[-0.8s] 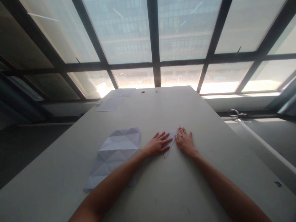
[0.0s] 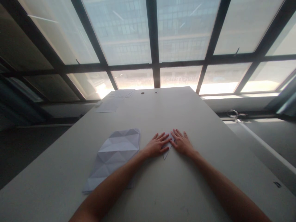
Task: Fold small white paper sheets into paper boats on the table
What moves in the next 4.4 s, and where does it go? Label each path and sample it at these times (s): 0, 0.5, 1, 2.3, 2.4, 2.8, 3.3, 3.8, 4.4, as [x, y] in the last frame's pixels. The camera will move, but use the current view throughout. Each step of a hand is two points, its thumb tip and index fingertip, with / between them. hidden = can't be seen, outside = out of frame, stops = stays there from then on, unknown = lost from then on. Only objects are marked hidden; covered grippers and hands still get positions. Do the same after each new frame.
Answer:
folded white paper boat: [168, 144] [168, 144] [168, 142] [166, 136] [167, 137] [167, 134] [166, 139] [168, 141] [167, 143]
left hand: [169, 149]/[172, 138] [168, 149]/[172, 142] [168, 146]/[171, 142] [164, 140]/[163, 136] [162, 139]/[163, 136] [159, 137]/[163, 133] [160, 135]/[165, 130] [162, 140]/[167, 134] [169, 150]/[169, 135]
right hand: [171, 141]/[171, 132] [173, 139]/[171, 132] [174, 139]/[173, 131] [170, 142]/[168, 136] [170, 142]/[168, 135] [172, 138]/[171, 130] [172, 138]/[170, 138] [174, 139]/[167, 134] [168, 151]/[168, 133]

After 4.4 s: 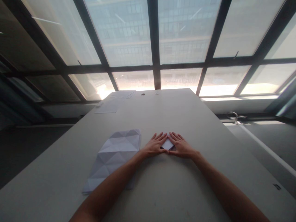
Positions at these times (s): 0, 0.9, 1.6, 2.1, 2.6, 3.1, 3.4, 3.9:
left hand: [168, 152]/[169, 136] [167, 144]/[168, 136] stops
right hand: [168, 152]/[168, 134] [169, 145]/[168, 134] [168, 148]/[167, 135] [170, 144]/[167, 135] [178, 137]/[178, 132] [167, 146]/[165, 136] [168, 145]/[167, 135] [170, 143]/[169, 135]

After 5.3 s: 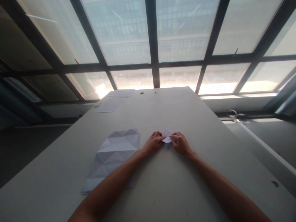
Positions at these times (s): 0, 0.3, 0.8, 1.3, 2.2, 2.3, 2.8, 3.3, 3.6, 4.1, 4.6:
left hand: [164, 141]/[168, 137] [163, 138]/[166, 136] [161, 135]/[161, 136] [159, 136]/[159, 135] [167, 147]/[168, 134] [167, 147]/[168, 134] [167, 144]/[170, 136] [167, 145]/[170, 137] [167, 145]/[169, 136] [168, 149]/[167, 133] [165, 141]/[166, 137]
right hand: [174, 140]/[168, 137] [172, 138]/[170, 139] [175, 135]/[173, 136] [175, 136]/[174, 136] [167, 145]/[166, 133] [168, 144]/[166, 133] [170, 141]/[168, 133] [174, 137]/[174, 130] [181, 139]/[177, 128] [168, 147]/[168, 133] [169, 140]/[167, 139]

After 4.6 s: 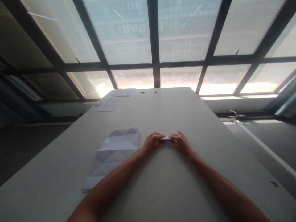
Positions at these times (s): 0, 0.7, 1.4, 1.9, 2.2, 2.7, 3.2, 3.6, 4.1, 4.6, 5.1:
left hand: [165, 141]/[167, 137] [161, 139]/[167, 135] [164, 141]/[167, 133] [163, 139]/[166, 132] [166, 144]/[166, 134] [164, 141]/[158, 131] [165, 141]/[165, 134] [165, 140]/[164, 137] [162, 137]/[165, 129] [160, 138]/[164, 136] [166, 143]/[168, 134]
right hand: [170, 140]/[167, 139] [174, 139]/[166, 135] [167, 142]/[164, 134] [164, 146]/[165, 135] [170, 144]/[169, 133] [170, 141]/[176, 132] [171, 141]/[174, 132] [170, 140]/[170, 136] [173, 137]/[172, 132] [170, 141]/[165, 138] [168, 142]/[166, 134]

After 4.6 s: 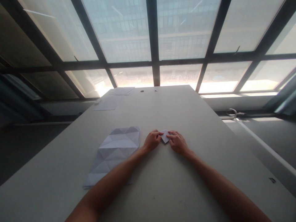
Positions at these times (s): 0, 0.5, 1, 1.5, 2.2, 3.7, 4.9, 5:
left hand: [159, 136]/[164, 134] [166, 141]/[167, 132] [167, 141]/[169, 133] [167, 141]/[169, 134] [167, 141]/[167, 132] [165, 141]/[167, 133] [165, 134]/[162, 138] [165, 134]/[163, 137]
right hand: [170, 139]/[165, 136] [167, 140]/[166, 132] [167, 140]/[167, 131] [168, 140]/[165, 134] [168, 140]/[166, 132] [168, 139]/[169, 131] [165, 139]/[165, 136] [165, 139]/[166, 137]

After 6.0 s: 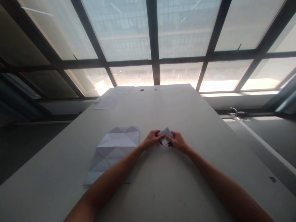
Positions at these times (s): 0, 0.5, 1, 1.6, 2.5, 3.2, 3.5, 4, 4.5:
folded white paper boat: [166, 136] [165, 141] [165, 144] [165, 136] [164, 129] [160, 130] [161, 132] [164, 140] [165, 144]
left hand: [167, 135]/[164, 137] [165, 135]/[163, 141] [165, 135]/[163, 141] [160, 128]/[160, 134] [156, 125]/[156, 125] [158, 128]/[157, 127] [160, 130]/[159, 128] [165, 136]/[165, 136] [157, 126]/[158, 127]
right hand: [165, 136]/[167, 138] [166, 136]/[166, 139] [166, 135]/[169, 141] [172, 130]/[173, 138] [177, 127]/[175, 130] [168, 134]/[168, 132] [168, 136]/[167, 136] [165, 140]/[170, 145] [166, 143]/[169, 148]

